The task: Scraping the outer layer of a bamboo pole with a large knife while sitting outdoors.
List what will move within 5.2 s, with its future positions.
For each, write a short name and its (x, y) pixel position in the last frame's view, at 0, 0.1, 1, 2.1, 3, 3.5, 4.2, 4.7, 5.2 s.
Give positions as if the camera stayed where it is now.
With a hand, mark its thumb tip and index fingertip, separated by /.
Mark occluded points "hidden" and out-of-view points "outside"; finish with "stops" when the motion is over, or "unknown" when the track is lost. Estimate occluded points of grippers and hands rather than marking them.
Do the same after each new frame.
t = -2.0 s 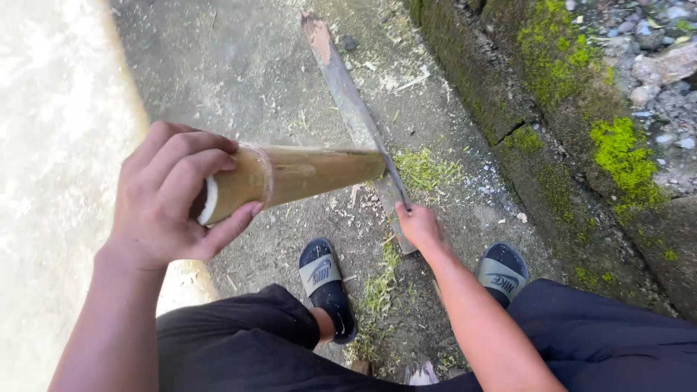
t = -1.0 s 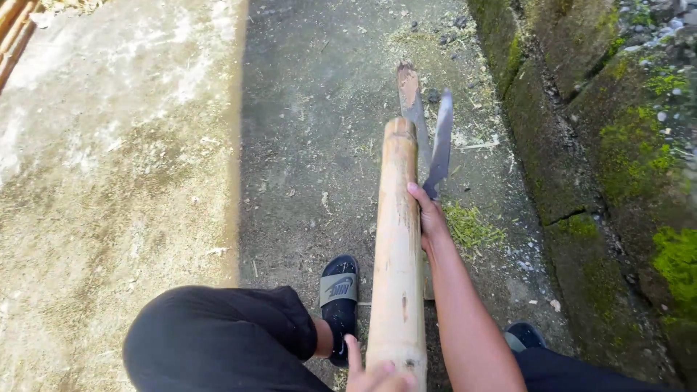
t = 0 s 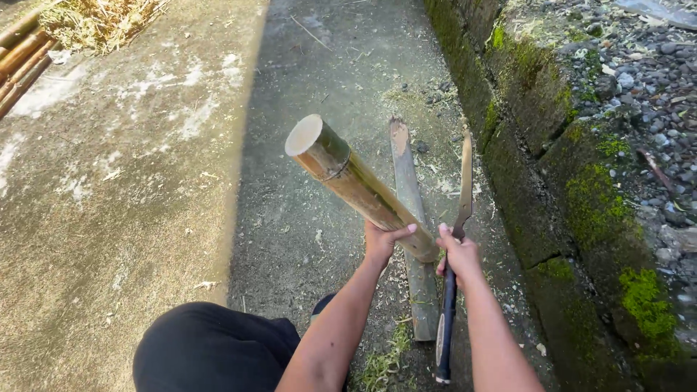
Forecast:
short bamboo pole section: (365, 194) (363, 193) (382, 226) (365, 262) (371, 275) (374, 285) (383, 284) (383, 280) (379, 283)
large knife with black handle: (457, 234) (451, 235) (444, 239) (362, 287) (374, 291) (373, 298) (379, 297) (390, 289) (386, 295)
left hand: (413, 227)/(392, 207) (409, 224)/(388, 203) (373, 246)/(366, 174) (337, 266)/(318, 228) (354, 285)/(324, 258) (358, 303)/(328, 275) (365, 315)/(342, 282) (364, 317)/(341, 286) (365, 308)/(342, 272)
right hand: (443, 227)/(442, 234) (436, 230)/(436, 233) (430, 233)/(430, 241) (380, 337)/(389, 334) (397, 331)/(408, 341) (399, 335)/(411, 343) (402, 339)/(413, 347) (406, 335)/(418, 344) (403, 338)/(410, 348)

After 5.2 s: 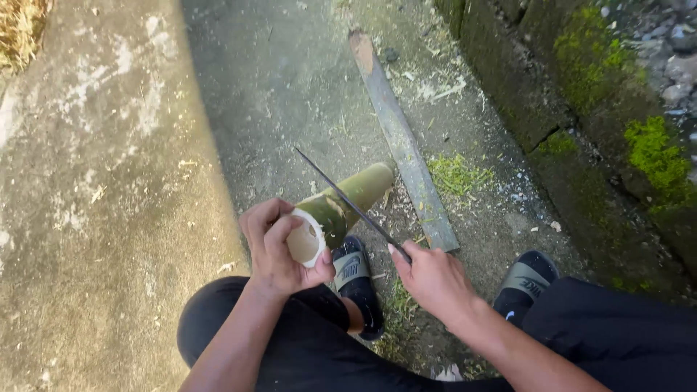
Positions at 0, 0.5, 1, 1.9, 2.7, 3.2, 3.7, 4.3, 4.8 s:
short bamboo pole section: (338, 208) (337, 197) (333, 194) (338, 184) (328, 190) (326, 191) (325, 185) (325, 189) (325, 194)
large knife with black handle: (363, 215) (364, 204) (349, 210) (341, 206) (351, 200) (355, 201) (349, 194) (346, 197) (357, 198)
left hand: (333, 236)/(294, 210) (333, 228)/(296, 206) (324, 214)/(286, 190) (326, 216)/(286, 201) (316, 202)/(278, 184) (317, 202)/(283, 190) (318, 205)/(285, 187) (314, 197)/(276, 174) (311, 199)/(284, 186)
right hand: (389, 249)/(400, 255) (390, 247)/(402, 254) (384, 251)/(393, 255) (386, 242)/(397, 250) (381, 243)/(394, 250) (382, 246)/(396, 251) (379, 245)/(392, 251) (376, 235)/(390, 248) (378, 232)/(390, 243)

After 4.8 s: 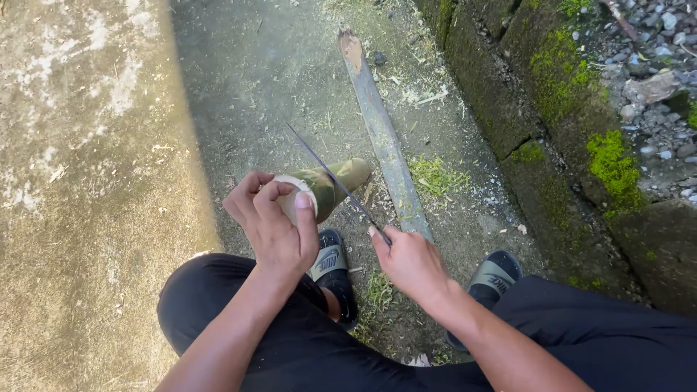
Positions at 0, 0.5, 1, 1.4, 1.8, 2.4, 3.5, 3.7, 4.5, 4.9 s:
short bamboo pole section: (325, 187) (330, 187) (334, 179) (337, 194) (339, 180) (332, 190) (337, 180) (334, 185) (334, 189) (336, 168)
left hand: (310, 192)/(285, 177) (324, 195)/(291, 165) (322, 200)/(284, 169) (330, 206)/(296, 174) (328, 195)/(301, 165) (325, 189)/(303, 165) (321, 198)/(295, 165) (327, 196)/(297, 159) stops

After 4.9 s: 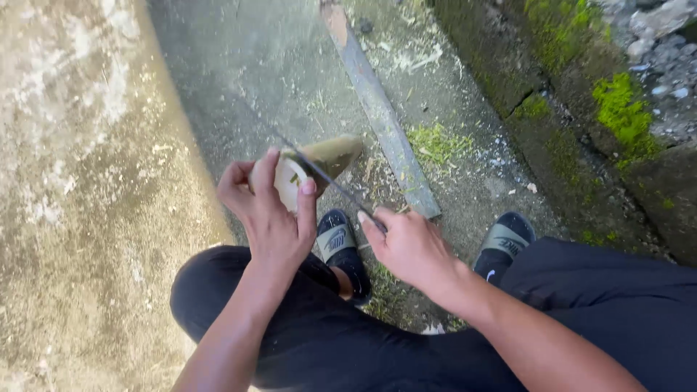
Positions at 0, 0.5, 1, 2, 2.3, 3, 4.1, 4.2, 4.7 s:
short bamboo pole section: (313, 167) (313, 166) (312, 173) (313, 185) (309, 172) (309, 181) (303, 179) (303, 178) (302, 173)
large knife with black handle: (332, 183) (326, 179) (320, 190) (355, 192) (329, 185) (333, 192) (329, 190) (324, 192) (325, 186)
left hand: (306, 193)/(268, 165) (304, 186)/(263, 159) (298, 189)/(261, 164) (294, 197)/(263, 166) (293, 187)/(251, 162) (290, 185)/(246, 163) (289, 182)/(243, 169) (287, 180)/(243, 168) (280, 183)/(242, 169)

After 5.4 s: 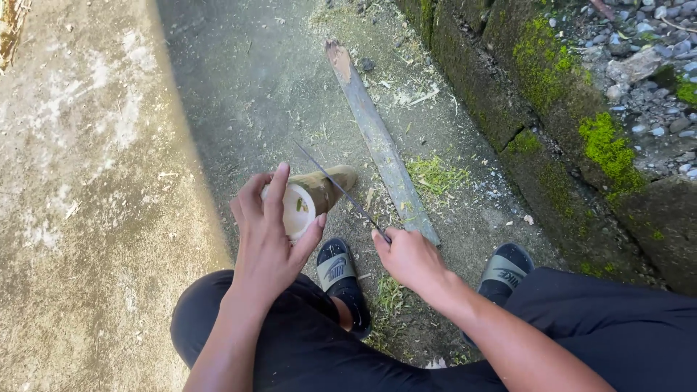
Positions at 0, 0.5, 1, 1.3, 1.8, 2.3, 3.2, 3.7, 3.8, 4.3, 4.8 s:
short bamboo pole section: (314, 196) (307, 182) (313, 187) (311, 193) (314, 197) (315, 185) (313, 187) stops
large knife with black handle: (353, 201) (332, 197) (328, 199) (340, 202) (343, 202) (338, 198) (334, 196) (329, 198) (336, 202) (338, 200) (335, 196)
left hand: (319, 217)/(269, 170) (315, 206)/(268, 169) (307, 203)/(264, 171) (309, 204)/(261, 172) (304, 209)/(277, 169) (304, 205)/(276, 171) (311, 201)/(282, 166) stops

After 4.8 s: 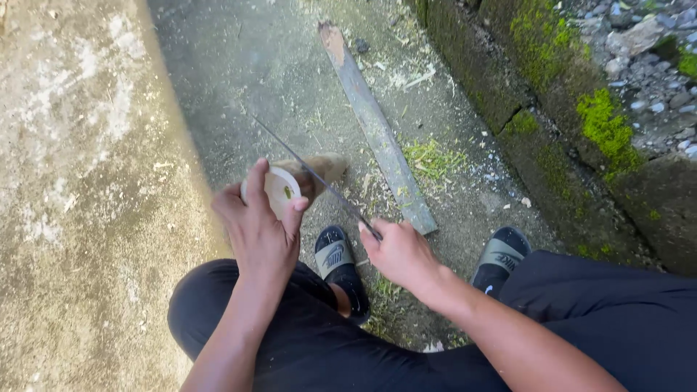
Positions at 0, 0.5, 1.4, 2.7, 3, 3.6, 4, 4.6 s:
short bamboo pole section: (302, 182) (307, 174) (307, 181) (288, 168) (308, 141) (289, 160) (298, 155) (299, 153)
large knife with black handle: (330, 189) (329, 183) (332, 192) (357, 201) (385, 152) (414, 164) (343, 172) (338, 169)
left hand: (305, 201)/(256, 166) (313, 204)/(266, 165) (303, 193)/(253, 163) (307, 165)/(261, 139) (329, 146)/(282, 111) (302, 150)/(265, 124) (297, 151)/(263, 127) (296, 156)/(265, 132)
right hand: (361, 231)/(371, 239) (360, 229)/(376, 247) (362, 227)/(374, 234) (352, 223)/(374, 235) (382, 175)/(399, 198) (404, 168)/(416, 199) (363, 204)/(386, 225) (360, 205)/(377, 224)

